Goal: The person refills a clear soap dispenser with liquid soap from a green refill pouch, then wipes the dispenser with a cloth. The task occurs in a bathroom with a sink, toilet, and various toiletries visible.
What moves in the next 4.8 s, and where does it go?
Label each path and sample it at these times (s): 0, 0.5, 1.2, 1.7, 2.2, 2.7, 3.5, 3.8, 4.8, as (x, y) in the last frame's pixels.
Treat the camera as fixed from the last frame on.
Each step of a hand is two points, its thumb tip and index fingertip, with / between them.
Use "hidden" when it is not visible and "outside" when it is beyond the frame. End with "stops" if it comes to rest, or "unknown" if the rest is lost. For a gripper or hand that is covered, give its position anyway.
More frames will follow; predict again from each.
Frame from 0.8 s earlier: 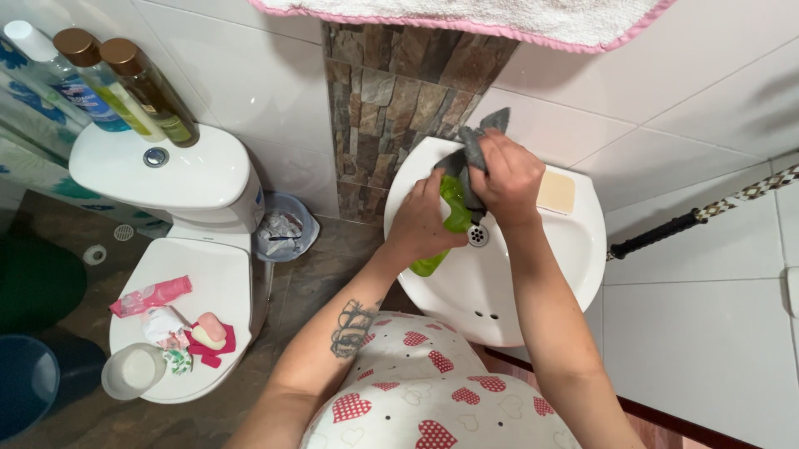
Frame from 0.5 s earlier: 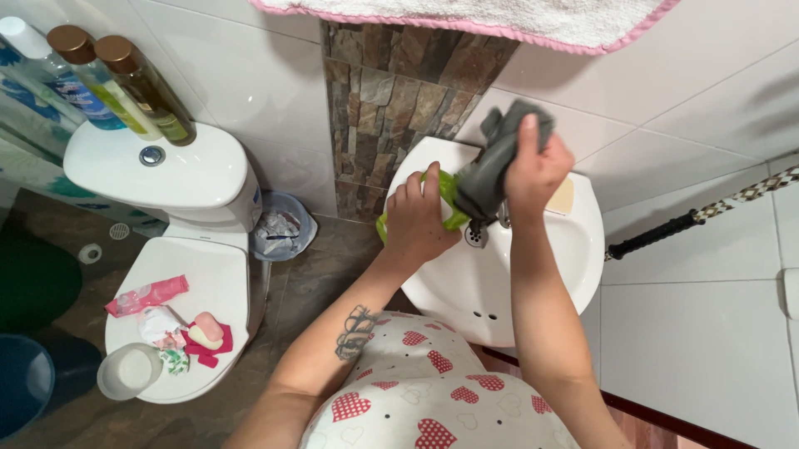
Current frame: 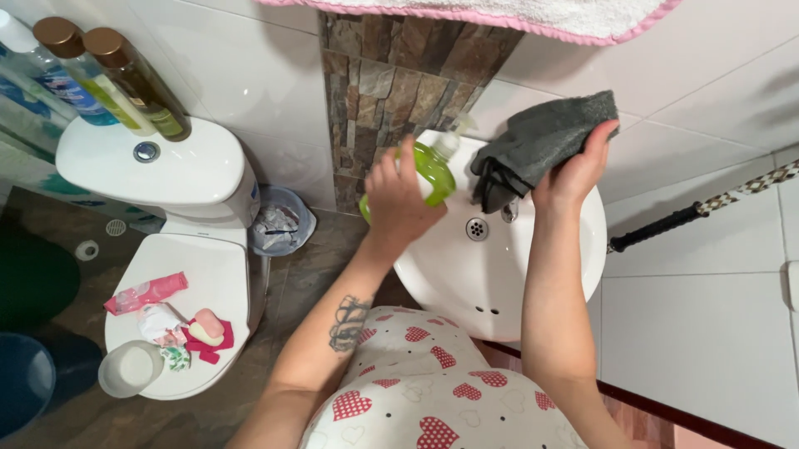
green soap pump dispenser: (418, 178) (403, 160) (443, 129) (458, 134) (456, 144) (460, 152) stops
dark gray cloth: (539, 145) (462, 166) (433, 230) (480, 233) (490, 224) (471, 212) (407, 225) (411, 236) (381, 223)
left hand: (442, 204)/(408, 135) (419, 186)/(377, 124) (470, 150)/(428, 99) (473, 162)/(452, 118) (468, 181)/(434, 128) (413, 180)/(431, 168) (352, 225)/(340, 224) (339, 237)/(339, 236) (179, 386)/(190, 380)
right hand: (617, 124)/(587, 103) (432, 166)/(450, 141) (448, 238)/(433, 220) (502, 230)/(498, 209) (514, 226)/(511, 203) (491, 213)/(483, 195) (372, 253)/(384, 217) (356, 263)/(360, 228) (209, 345)/(211, 334)

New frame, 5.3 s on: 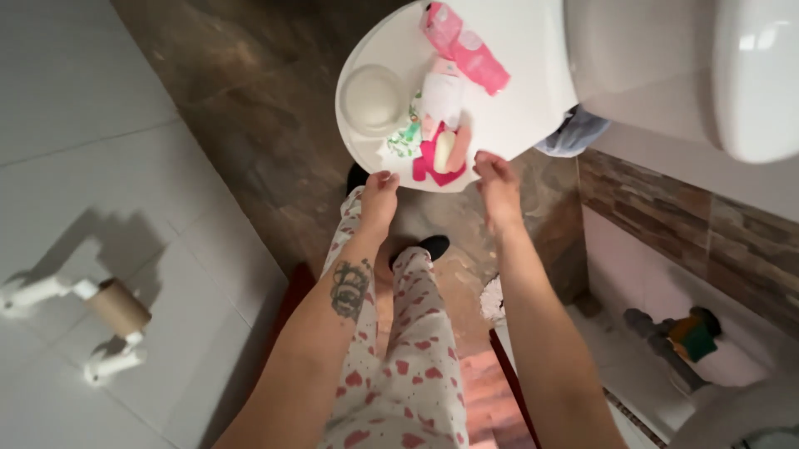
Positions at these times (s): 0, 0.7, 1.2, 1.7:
clear round plastic container: (373, 100) (427, 114) (428, 31) outside
left hand: (395, 176)/(390, 174) (405, 143)/(407, 148) (389, 76)/(384, 64) outside
right hand: (481, 156)/(478, 153) (430, 168)/(434, 138) (429, 97)/(432, 79) outside

